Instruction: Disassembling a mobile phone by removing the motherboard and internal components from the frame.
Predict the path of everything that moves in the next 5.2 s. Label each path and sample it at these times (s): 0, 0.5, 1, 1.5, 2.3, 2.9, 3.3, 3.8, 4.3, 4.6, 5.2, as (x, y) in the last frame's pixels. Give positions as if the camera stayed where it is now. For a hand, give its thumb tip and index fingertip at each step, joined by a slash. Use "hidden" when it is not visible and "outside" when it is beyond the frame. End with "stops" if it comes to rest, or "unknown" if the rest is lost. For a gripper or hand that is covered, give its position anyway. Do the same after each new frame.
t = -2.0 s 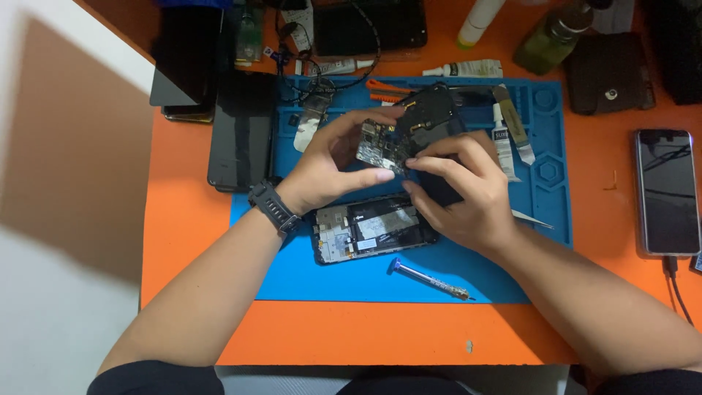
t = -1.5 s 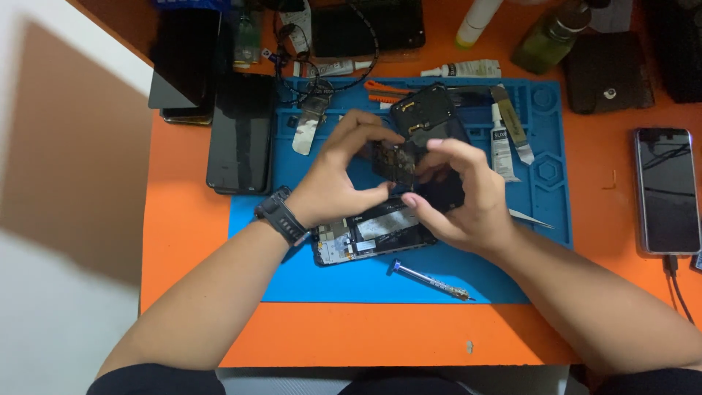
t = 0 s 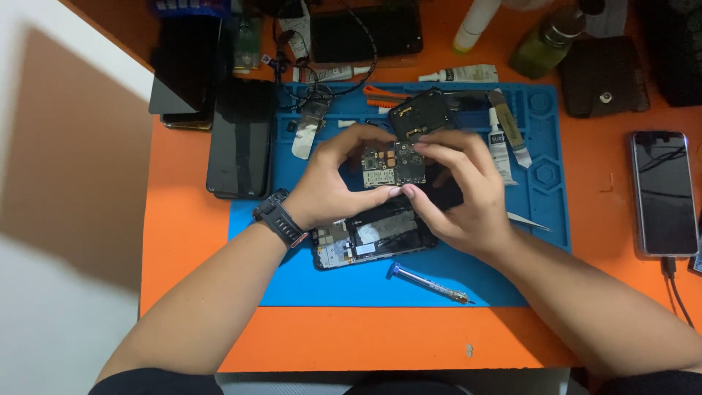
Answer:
phone motherboard: (393, 163) (382, 162) (390, 171) (395, 159) (396, 164) (401, 158) (398, 155) (384, 157) (393, 176) (369, 182) (389, 174)
left hand: (392, 187)/(392, 137) (390, 186)/(386, 135) (389, 188)/(388, 143) (392, 180)/(393, 135) (386, 183)/(393, 138) (391, 182)/(394, 134) (390, 181)/(387, 130) (395, 182)/(378, 132) (393, 196)/(397, 152) (390, 188)/(395, 167) (383, 164)/(377, 151)
right hand: (406, 178)/(415, 141) (405, 184)/(405, 162) (413, 186)/(414, 154) (424, 171)/(429, 140) (420, 176)/(429, 145) (431, 166)/(434, 136) (414, 176)/(436, 130) (397, 187)/(410, 138) (408, 189)/(417, 155) (405, 199)/(415, 155) (397, 193)/(392, 173)

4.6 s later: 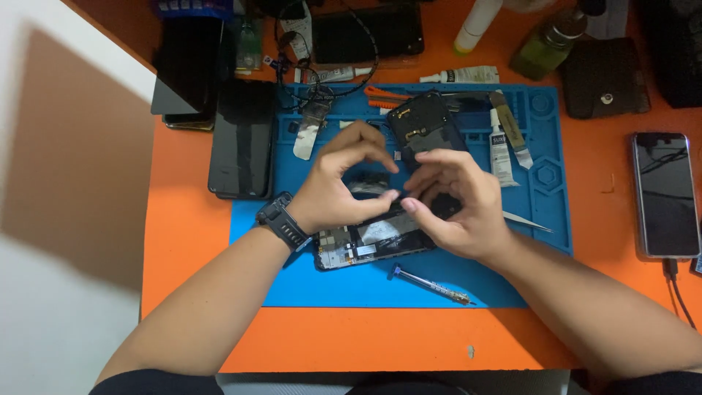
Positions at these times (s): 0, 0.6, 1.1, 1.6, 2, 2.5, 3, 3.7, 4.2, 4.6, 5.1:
phone motherboard: (371, 183) (391, 175) (407, 169) (394, 153) (407, 152) (411, 151) (421, 145) (406, 174) (389, 155) (407, 152) (405, 149)
left hand: (392, 189)/(397, 168) (385, 165)/(379, 152) (397, 170)/(398, 147) (390, 166)/(380, 143) (379, 157)/(377, 143) (387, 167)/(381, 154) (395, 174)/(391, 128) (396, 193)/(406, 147) (353, 159)/(383, 165) (373, 141)/(376, 181) (370, 147)/(389, 166)
right hand: (407, 201)/(417, 156) (399, 194)/(394, 174) (431, 176)/(459, 144) (418, 178)/(432, 147) (436, 168)/(449, 140) (443, 161)/(452, 138) (438, 170)/(452, 146) (403, 204)/(407, 201) (414, 183)/(431, 142) (437, 165)/(446, 134) (422, 179)/(444, 130)

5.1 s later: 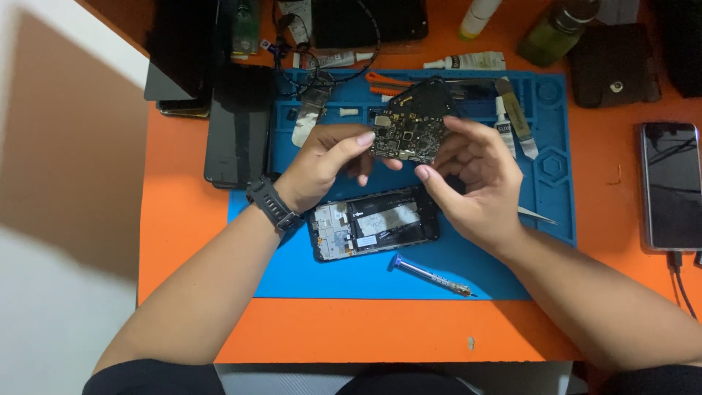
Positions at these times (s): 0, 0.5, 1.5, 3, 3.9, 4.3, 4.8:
phone motherboard: (408, 137) (414, 144) (414, 145) (399, 167) (378, 173) (388, 182) (393, 161)
left hand: (372, 134)/(391, 155) (378, 148)/(392, 146) (376, 153)/(385, 135) (398, 171)/(415, 148) (396, 170)/(407, 142) (395, 201)/(409, 157) (401, 206)/(406, 116)
right hand: (425, 168)/(449, 117) (434, 167)/(461, 117) (432, 167)/(454, 119) (398, 187)/(390, 189) (406, 182)/(412, 146) (404, 196)/(405, 156) (428, 162)/(428, 137)

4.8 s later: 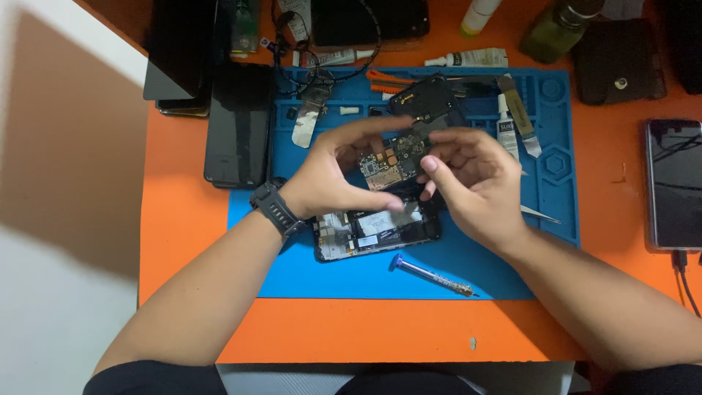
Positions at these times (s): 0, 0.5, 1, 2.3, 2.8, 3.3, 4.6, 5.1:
phone motherboard: (394, 160) (398, 153) (412, 149) (387, 156) (392, 174) (401, 159) (386, 152) (389, 151)
left hand: (402, 206)/(407, 114) (397, 181)/(402, 116) (399, 165)/(407, 120) (403, 186)/(402, 122) (407, 186)/(409, 147) (401, 193)/(402, 129) (394, 179)/(391, 117) (397, 180)/(395, 118)
right hand: (430, 161)/(430, 136) (436, 156)/(438, 139) (434, 169)/(442, 150) (417, 177)/(426, 152) (418, 184)/(425, 171) (418, 208)/(409, 206) (423, 168)/(431, 143) (413, 177)/(426, 139)

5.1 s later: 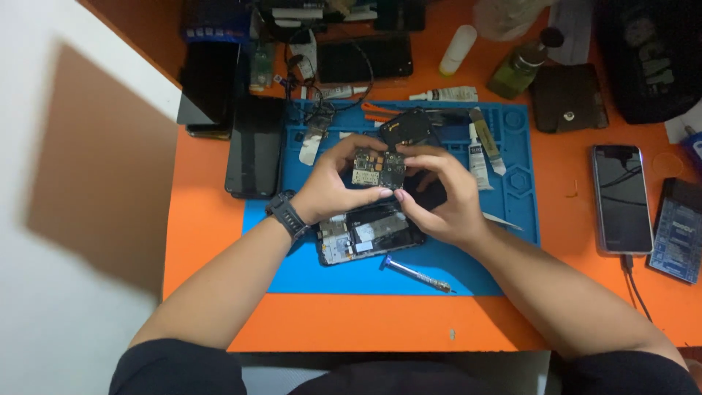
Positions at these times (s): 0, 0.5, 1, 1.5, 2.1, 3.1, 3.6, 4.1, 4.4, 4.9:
right hand: (397, 190)/(407, 160) (400, 185)/(411, 160) (399, 185)/(408, 160) (401, 186)/(410, 164) (406, 182)/(416, 161) (403, 182)/(388, 162) (402, 183)/(398, 156) (403, 183)/(400, 155) (404, 182)/(400, 154) (404, 180)/(406, 150)

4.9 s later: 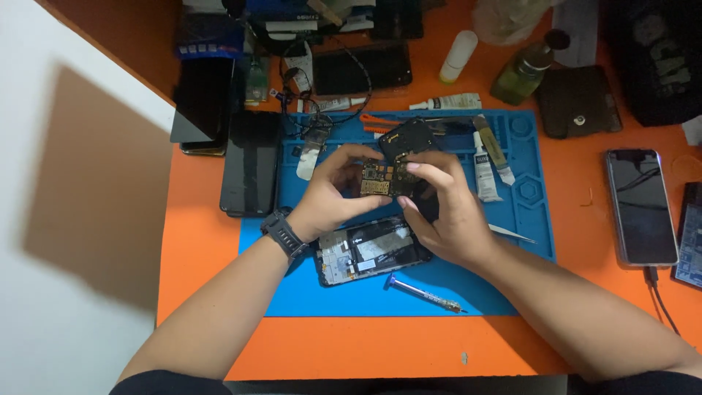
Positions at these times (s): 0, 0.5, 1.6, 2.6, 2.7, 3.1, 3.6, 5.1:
right hand: (406, 195)/(407, 163) (405, 196)/(397, 167) (406, 198)/(392, 173) (407, 197)/(389, 178) (406, 199)/(390, 175) (408, 196)/(390, 177) (408, 196)/(390, 179) (406, 195)/(391, 172)

